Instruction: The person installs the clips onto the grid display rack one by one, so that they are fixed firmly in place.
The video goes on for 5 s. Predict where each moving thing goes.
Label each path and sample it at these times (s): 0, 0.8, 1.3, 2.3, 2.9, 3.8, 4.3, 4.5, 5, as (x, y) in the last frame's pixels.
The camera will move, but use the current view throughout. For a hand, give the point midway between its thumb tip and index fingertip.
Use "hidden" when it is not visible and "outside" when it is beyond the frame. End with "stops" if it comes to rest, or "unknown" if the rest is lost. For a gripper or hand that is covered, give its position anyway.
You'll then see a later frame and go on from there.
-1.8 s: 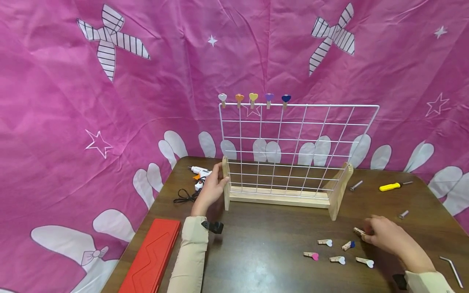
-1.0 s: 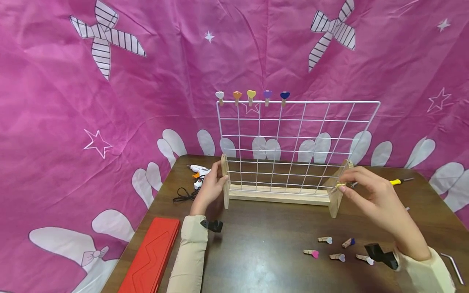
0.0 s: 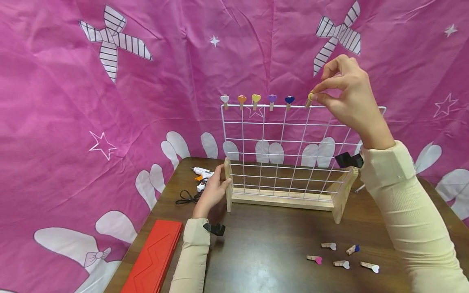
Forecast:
white heart clip: (329, 246) (329, 246) (329, 246) (328, 245) (325, 240) (323, 167) (330, 111) (329, 101) (322, 101)
right hand: (312, 96) (319, 102) (328, 158) (332, 247) (329, 242) (327, 167) (337, 109) (337, 99) (326, 98)

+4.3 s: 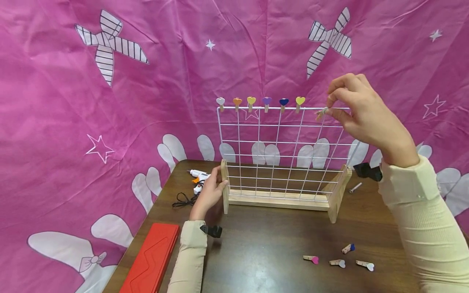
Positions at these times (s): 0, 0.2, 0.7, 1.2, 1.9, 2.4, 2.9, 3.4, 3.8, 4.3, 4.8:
white heart clip: (322, 112) (322, 103) (315, 103) stops
dark blue heart clip: (349, 248) (349, 248) (349, 248) (349, 248) (349, 248) (349, 248) (349, 248) (347, 248) (346, 247) (344, 245) (348, 233)
right hand: (329, 111) (329, 101) (318, 100) (324, 106) (344, 178) (346, 220) (348, 237) (350, 247) (350, 248) (354, 250) (352, 234)

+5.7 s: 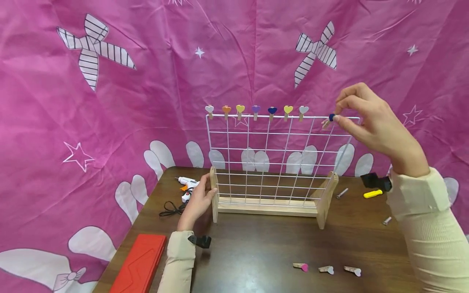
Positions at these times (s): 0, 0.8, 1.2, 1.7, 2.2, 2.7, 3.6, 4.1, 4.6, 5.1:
dark blue heart clip: (329, 120) (315, 112) stops
white heart clip: (353, 270) (353, 270) (353, 270) (353, 270) (353, 270) (354, 271) (355, 272) (359, 227) (348, 144) (335, 112)
right hand: (335, 118) (321, 110) (335, 129) (348, 181) (355, 233) (355, 272) (360, 275) (357, 227) (350, 143) (336, 110)

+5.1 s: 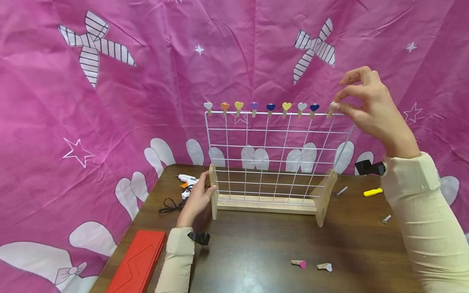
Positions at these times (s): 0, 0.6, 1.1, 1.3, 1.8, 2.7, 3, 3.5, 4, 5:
white heart clip: (325, 267) (325, 267) (325, 267) (325, 267) (325, 267) (324, 267) (324, 266) (331, 221) (350, 140) (342, 109)
right hand: (334, 107) (330, 106) (350, 145) (346, 172) (327, 232) (329, 271) (329, 268) (332, 223) (354, 137) (342, 105)

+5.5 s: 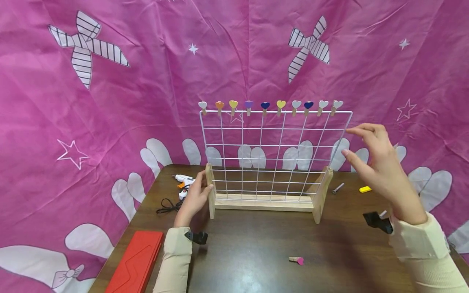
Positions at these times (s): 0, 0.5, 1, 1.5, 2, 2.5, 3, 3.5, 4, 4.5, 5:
pink heart clip: (297, 260) (297, 260) (297, 260) (297, 260) (297, 260) (295, 259) (292, 257) (302, 232) (334, 161) (354, 106) (348, 108)
right hand: (344, 142) (316, 203) (301, 248) (306, 258) (301, 258) (297, 262) (294, 261) (301, 229) (336, 158) (358, 102) (347, 104)

